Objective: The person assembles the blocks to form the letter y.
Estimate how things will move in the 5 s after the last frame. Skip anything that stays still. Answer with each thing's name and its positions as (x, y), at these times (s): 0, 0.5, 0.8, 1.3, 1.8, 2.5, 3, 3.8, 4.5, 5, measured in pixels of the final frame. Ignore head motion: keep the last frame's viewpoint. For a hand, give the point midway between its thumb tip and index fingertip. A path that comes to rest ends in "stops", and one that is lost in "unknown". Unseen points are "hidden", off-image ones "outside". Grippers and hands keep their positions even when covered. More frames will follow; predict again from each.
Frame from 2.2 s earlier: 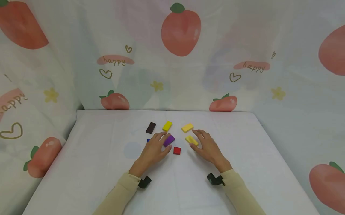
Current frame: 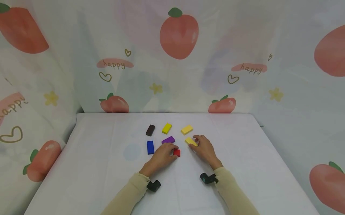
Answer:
pale yellow rectangular block: (191, 143) (191, 143) (192, 143) (193, 143) (193, 145) (190, 148) (187, 150) stops
right hand: (197, 141) (197, 142) (198, 142) (198, 143) (197, 146) (195, 148) stops

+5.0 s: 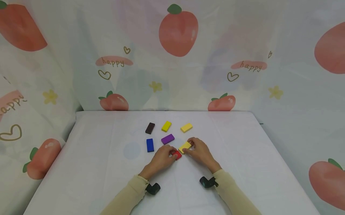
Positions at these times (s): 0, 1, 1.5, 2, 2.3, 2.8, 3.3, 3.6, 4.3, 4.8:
right hand: (192, 146) (190, 145) (190, 145) (190, 145) (192, 142) (196, 132) (197, 127) (197, 125) (198, 125) (195, 127)

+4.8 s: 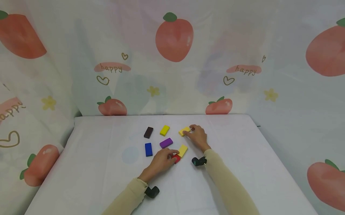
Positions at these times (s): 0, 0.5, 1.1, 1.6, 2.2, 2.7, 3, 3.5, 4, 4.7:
pale yellow rectangular block: (184, 131) (185, 132) (184, 131) (185, 131) (186, 132) (189, 135) (190, 136) (190, 139) stops
right hand: (193, 130) (193, 131) (192, 130) (192, 129) (194, 130) (197, 132) (198, 133) (198, 136) stops

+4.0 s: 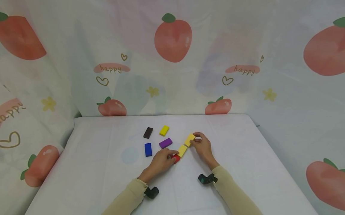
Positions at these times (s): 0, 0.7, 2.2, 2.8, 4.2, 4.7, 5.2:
right hand: (198, 137) (196, 137) (195, 139) (195, 139) (195, 141) (191, 150) (188, 153)

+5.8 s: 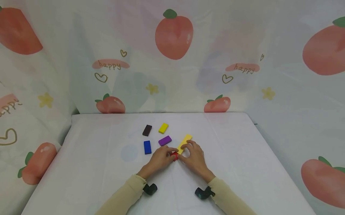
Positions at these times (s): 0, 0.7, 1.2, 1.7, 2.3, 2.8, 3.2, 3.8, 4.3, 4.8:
left hand: (183, 153) (182, 153) (180, 153) (173, 148) (168, 140) (168, 139) (169, 138) (171, 139) stops

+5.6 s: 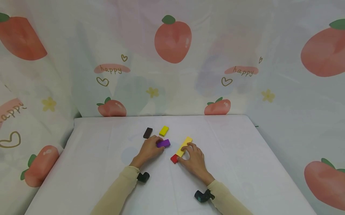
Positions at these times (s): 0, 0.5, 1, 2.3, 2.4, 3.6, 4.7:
purple rectangular block: (163, 144) (163, 145) (165, 148) (168, 151) stops
left hand: (170, 144) (170, 145) (170, 147) (173, 151) stops

